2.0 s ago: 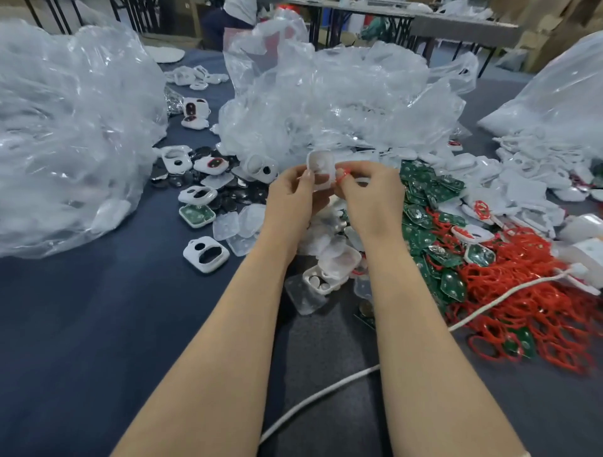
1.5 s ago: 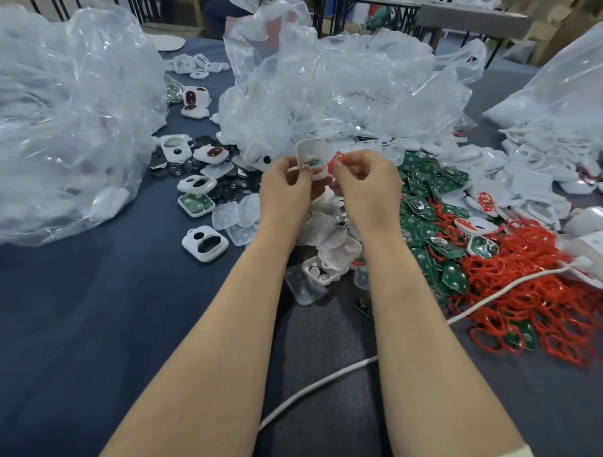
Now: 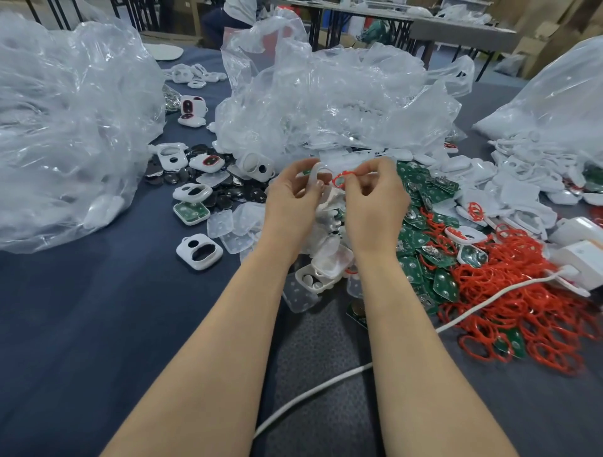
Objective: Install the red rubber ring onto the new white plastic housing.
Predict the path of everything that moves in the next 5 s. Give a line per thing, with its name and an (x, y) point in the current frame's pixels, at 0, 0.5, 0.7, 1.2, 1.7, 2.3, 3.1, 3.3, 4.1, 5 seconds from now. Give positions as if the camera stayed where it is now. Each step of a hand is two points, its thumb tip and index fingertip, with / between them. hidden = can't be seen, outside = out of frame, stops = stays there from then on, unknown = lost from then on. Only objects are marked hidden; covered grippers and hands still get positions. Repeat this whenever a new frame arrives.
white plastic housing: (320, 177) (323, 183) (314, 181) (325, 188) (325, 187) (326, 188) (329, 192) (330, 192) (327, 196) (321, 195)
red rubber ring: (342, 178) (335, 179) (322, 175) (327, 180) (331, 180) (328, 180) (330, 182) (335, 185) (330, 184) (322, 184)
left hand: (321, 181)/(322, 163) (324, 175)/(320, 170) (307, 167)/(306, 165) (310, 171)/(316, 170) (324, 172)/(319, 172) (312, 173)/(317, 171) (316, 175)/(322, 174) (327, 172)/(322, 174) (323, 177)/(324, 173) (313, 175)/(308, 178)
right hand: (349, 175)/(353, 174) (340, 177)/(342, 181) (326, 175)/(325, 179) (344, 171)/(340, 175) (343, 174)/(337, 178) (341, 174)/(337, 178) (346, 175)/(340, 181) (343, 176)/(338, 182) (337, 181)/(332, 185) (328, 177)/(322, 183)

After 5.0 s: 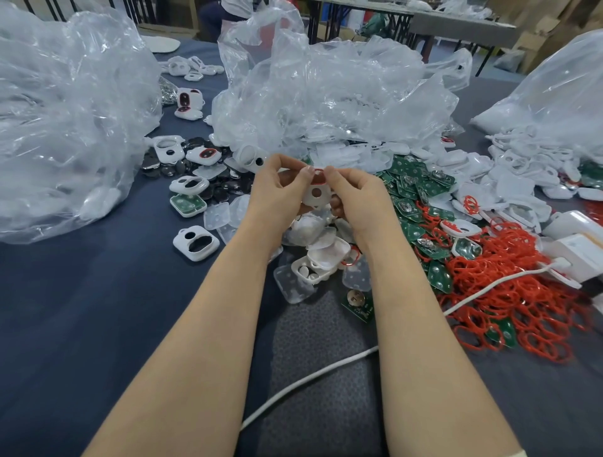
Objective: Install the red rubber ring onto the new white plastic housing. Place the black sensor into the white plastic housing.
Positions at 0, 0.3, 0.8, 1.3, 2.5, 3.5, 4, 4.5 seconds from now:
white plastic housing: (318, 188) (322, 176) (296, 175) (168, 135) (309, 165) (316, 165) (315, 163) (320, 163)
red rubber ring: (318, 176) (324, 167) (295, 173) hidden (310, 175) hidden hidden hidden
black oval sensor: hidden hidden hidden hidden (327, 165) (315, 175) (314, 173) (311, 171)
left hand: (310, 167)/(305, 170) (306, 155)/(314, 156) (288, 160)/(292, 165) (171, 142)/(182, 142) (293, 165)/(312, 169) (308, 176)/(312, 169) (306, 175)/(312, 167) (303, 163)/(311, 139)
right hand: (325, 169)/(319, 176) (333, 166)/(328, 165) (314, 177)/(301, 163) (232, 182)/(226, 176) (332, 169)/(334, 163) (323, 172)/(328, 164) (324, 172)/(319, 168) (320, 167)/(325, 131)

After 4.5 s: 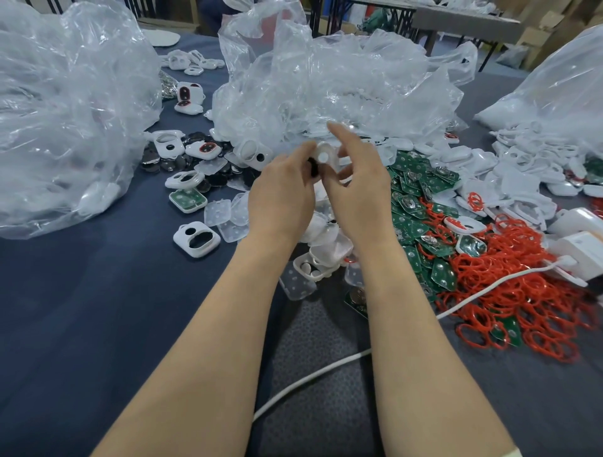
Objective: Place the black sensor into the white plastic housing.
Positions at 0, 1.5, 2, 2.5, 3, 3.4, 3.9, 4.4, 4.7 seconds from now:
white plastic housing: (323, 158) (325, 148) (321, 147) (323, 153) (320, 171) (312, 166) (297, 151) (300, 152) (313, 159)
red rubber ring: hidden (325, 144) (321, 143) (317, 149) (313, 155) (311, 159) (295, 147) (299, 146) (302, 150)
black oval sensor: (314, 167) (325, 143) (321, 142) (323, 148) (323, 160) (334, 157) (336, 146) (324, 144) (320, 155)
left hand: (306, 158)/(314, 134) (314, 150)/(302, 149) (312, 145)/(297, 147) (311, 148)/(313, 146) (316, 157)/(318, 149) (309, 162)/(306, 154) (289, 154)/(286, 149) (293, 153)/(291, 145) (308, 159)/(309, 151)
right hand: (323, 163)/(328, 125) (330, 151)/(334, 146) (330, 149)/(334, 145) (332, 152)/(331, 149) (328, 161)/(328, 143) (337, 153)/(342, 148) (341, 157)/(344, 146) (329, 153)/(330, 144) (327, 154)/(326, 148)

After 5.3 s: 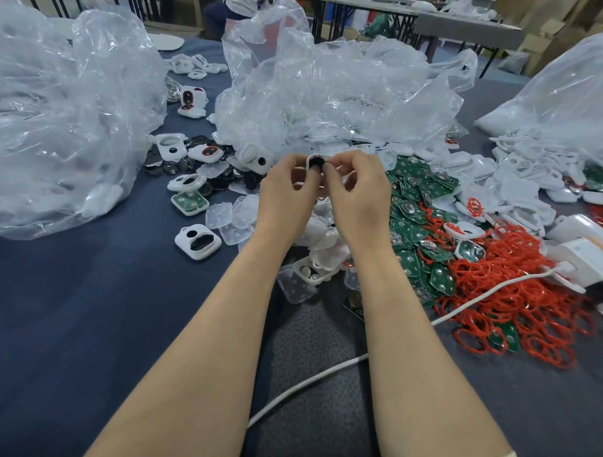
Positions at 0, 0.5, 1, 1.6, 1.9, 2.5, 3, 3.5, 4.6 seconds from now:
white plastic housing: (317, 168) (311, 174) (300, 178) (312, 174) (306, 176) (135, 108) (130, 109) (152, 120) (199, 144)
red rubber ring: (308, 162) (312, 167) (299, 171) hidden hidden hidden hidden hidden hidden
black oval sensor: (317, 163) (354, 155) (327, 160) (318, 170) (307, 172) (123, 89) (123, 95) (149, 106) (205, 133)
white housing with red-rimmed black sensor: (205, 154) (205, 154) (205, 154) (205, 154) (205, 154) (203, 161) (202, 166) (208, 158) (209, 214)
left hand: (315, 162)/(321, 164) (303, 167)/(298, 162) (291, 167)/(289, 168) (311, 169)/(318, 171) (311, 168)/(314, 177) (114, 90)/(120, 110) (115, 97)/(124, 110) (140, 106)/(149, 121) (199, 133)/(200, 139)
right hand: (327, 165)/(327, 163) (357, 155)/(364, 147) (333, 163)/(331, 157) (329, 171)/(322, 166) (325, 170)/(315, 164) (196, 149)/(198, 144) (206, 156)/(209, 151) (222, 160)/(222, 147) (259, 143)/(257, 149)

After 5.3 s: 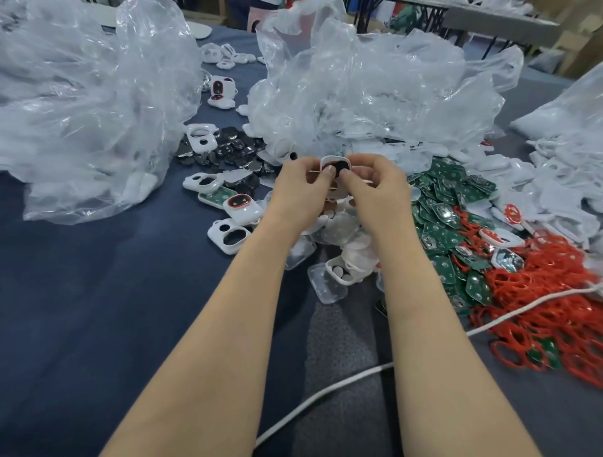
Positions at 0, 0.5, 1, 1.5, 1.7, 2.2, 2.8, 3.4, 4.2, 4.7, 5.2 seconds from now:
white plastic housing: (335, 174) (340, 179) (337, 176) (344, 170) (345, 168) (336, 165) (344, 165) (343, 166) (351, 178) stops
red rubber ring: hidden hidden hidden hidden hidden (334, 160) (346, 172) (339, 172) (349, 169) (348, 170) (353, 167)
black oval sensor: (336, 167) (343, 172) (338, 169) (344, 169) (345, 167) (334, 160) (346, 172) (339, 172) (349, 169) (348, 170) (353, 167)
left hand: (328, 168)/(337, 167) (337, 163)/(342, 169) (330, 164)/(336, 169) (334, 168)/(343, 161) (335, 165)/(340, 158) (325, 156)/(332, 164) (337, 169)/(341, 166) (331, 157)/(335, 159) (329, 159)/(334, 162) (336, 167)/(339, 159) (339, 161)/(333, 158)
right hand: (341, 171)/(345, 158) (349, 168)/(344, 159) (339, 169)/(341, 164) (347, 169)/(348, 165) (349, 170)/(354, 166) (347, 173)/(346, 161) (356, 169)/(359, 160) (349, 177)/(343, 161) (356, 169)/(354, 170) stops

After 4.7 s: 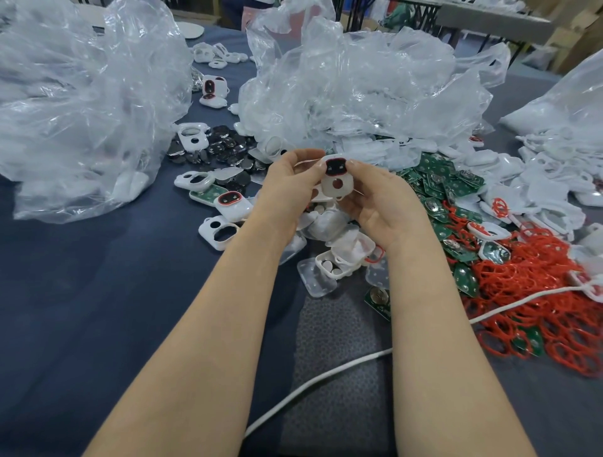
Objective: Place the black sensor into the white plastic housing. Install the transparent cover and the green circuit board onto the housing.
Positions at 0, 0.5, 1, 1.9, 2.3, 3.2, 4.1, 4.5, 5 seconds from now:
white plastic housing: (336, 176) (337, 174) (323, 177) (304, 162) (313, 164) (331, 165) (323, 174) (320, 169) (327, 169)
black oval sensor: (335, 166) (340, 163) (327, 166) (307, 170) (316, 172) (324, 172) (319, 167) stops
small transparent cover: hidden hidden hidden hidden (352, 162) (357, 154) (341, 166) (329, 174) (331, 176)
left hand: (324, 164)/(326, 155) (326, 157)/(320, 154) (321, 159)/(319, 165) (300, 165)/(298, 163) (317, 169)/(306, 159) (324, 174)/(330, 157) (309, 164)/(317, 156) (307, 162)/(315, 154) (312, 161)/(319, 153)
right hand: (343, 165)/(340, 163) (345, 168)/(343, 163) (332, 184)/(328, 174) (333, 202)/(326, 201) (349, 165)/(352, 160) (357, 158)/(357, 149) (341, 171)/(343, 167) (332, 175)/(331, 169) (333, 170)/(344, 162)

